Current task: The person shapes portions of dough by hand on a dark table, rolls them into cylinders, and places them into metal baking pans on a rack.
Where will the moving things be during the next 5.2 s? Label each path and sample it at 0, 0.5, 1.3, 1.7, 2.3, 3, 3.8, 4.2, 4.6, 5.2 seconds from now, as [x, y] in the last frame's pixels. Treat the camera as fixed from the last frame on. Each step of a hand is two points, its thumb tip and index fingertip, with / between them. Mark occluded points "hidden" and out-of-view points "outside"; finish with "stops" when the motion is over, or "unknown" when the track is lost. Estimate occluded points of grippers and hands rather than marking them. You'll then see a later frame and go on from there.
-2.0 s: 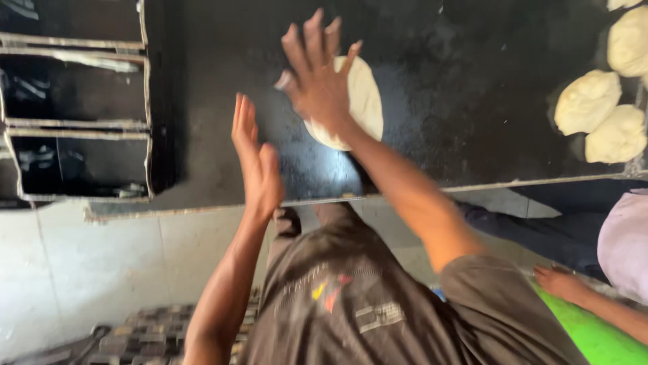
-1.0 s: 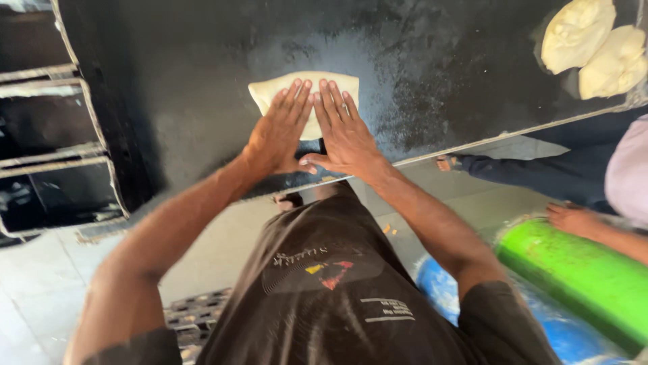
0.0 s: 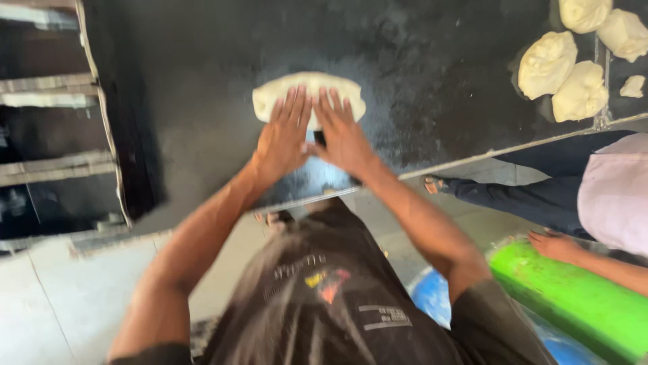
pale dough portion: [309, 97] [312, 121] [305, 114] [308, 101] [310, 56] [302, 100] [308, 116] [313, 113] [317, 125] [377, 93]
left hand: [315, 145]/[307, 97] [234, 142]/[242, 139] [267, 75]/[259, 54] [262, 112]/[254, 94] [234, 73]/[233, 52] [312, 100]/[306, 64] [323, 150]/[308, 92] [325, 180]/[315, 116] [242, 157]/[242, 142] [254, 234]/[255, 226]
right hand: [303, 144]/[318, 102] [281, 69]/[288, 58] [382, 45]/[363, 48] [355, 100]/[359, 86] [389, 77]/[391, 68] [307, 96]/[304, 63] [319, 126]/[319, 88] [307, 169]/[325, 120] [343, 96]/[351, 84] [290, 74]/[304, 54]

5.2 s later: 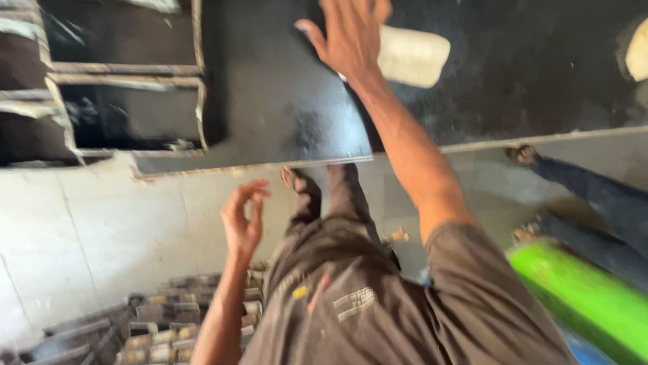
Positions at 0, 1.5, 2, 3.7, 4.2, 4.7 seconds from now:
pale dough portion: [397, 56] [315, 112] [315, 117] [39, 60] stops
left hand: [255, 197]/[257, 190] [347, 133]/[342, 90] [321, 164]/[334, 92] [82, 191]/[64, 164] [246, 118]/[230, 96] [266, 85]/[252, 60]
right hand: [307, 25]/[324, 5] [335, 114]/[349, 86] [325, 145]/[337, 99] unknown

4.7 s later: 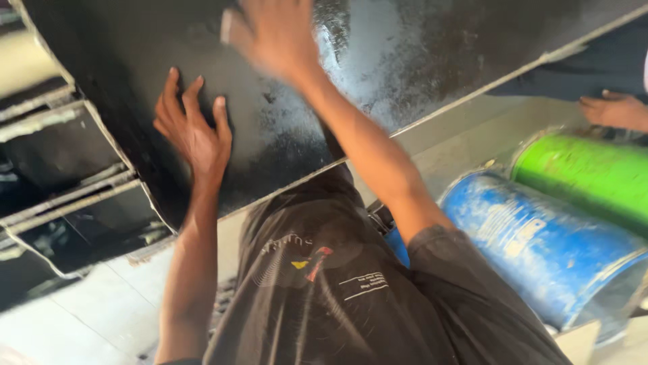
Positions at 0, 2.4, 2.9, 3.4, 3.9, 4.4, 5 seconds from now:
pale dough portion: hidden [436, 109] [373, 99] [297, 86] [300, 87] [317, 106] [315, 97]
left hand: [221, 110]/[199, 91] [207, 122]/[190, 116] [191, 107]/[182, 102] [181, 118]/[166, 113] [279, 22]/outside [335, 122]/[301, 70] [344, 177]/[324, 136]
right hand: [228, 27]/outside [411, 87]/[424, 76] [324, 102]/[333, 56] [227, 46]/[228, 3] [268, 39]/outside [322, 117]/[312, 70] [351, 178]/[337, 138]

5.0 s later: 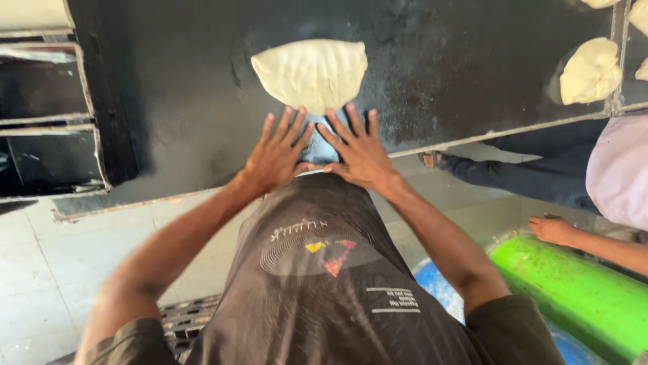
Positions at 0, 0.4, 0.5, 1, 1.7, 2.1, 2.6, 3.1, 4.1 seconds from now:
pale dough portion: [310, 73] [308, 54] [308, 66] [319, 57] [312, 55] [319, 77] [327, 29] [316, 51] [309, 58]
left hand: [315, 160]/[308, 114] [319, 104]/[311, 57] [319, 104]/[311, 55] [227, 87]/[241, 84] [265, 17]/outside [265, 89]/[262, 67] [268, 24]/[269, 15] [317, 71]/[315, 26] [315, 49]/[303, 1]
right hand: [323, 163]/[320, 120] [304, 104]/[321, 51] [307, 111]/[318, 58] [294, 19]/[311, 7] [379, 6]/[359, 27] [369, 81]/[378, 61] [384, 29]/[381, 27] [306, 69]/[323, 33] [314, 35]/[311, 0]

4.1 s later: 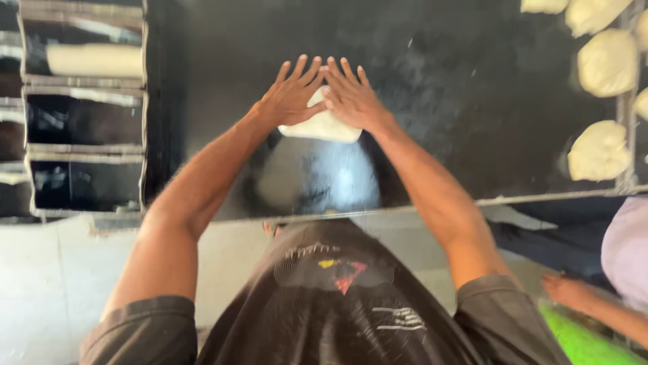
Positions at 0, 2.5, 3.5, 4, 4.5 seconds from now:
pale dough portion: [321, 117] [328, 151] [296, 150] [230, 145] [113, 124]
right hand: [327, 98]/[327, 69] [330, 121]/[344, 97] [319, 181]/[329, 143] [270, 158]/[274, 134] [168, 144]/[149, 108]

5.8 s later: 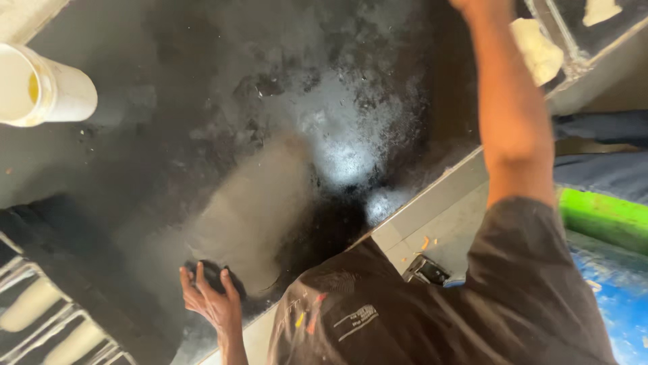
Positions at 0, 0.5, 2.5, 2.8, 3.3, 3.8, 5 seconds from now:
pale dough portion: hidden [428, 23] [264, 183] [262, 210] [258, 203] [241, 203] [250, 174]
left hand: [226, 270]/[198, 265] [243, 252]/[239, 238] [181, 259]/[167, 236] [216, 161]/[182, 149] [277, 219]/[240, 178] [270, 256]/[246, 227] [204, 241]/[212, 229]

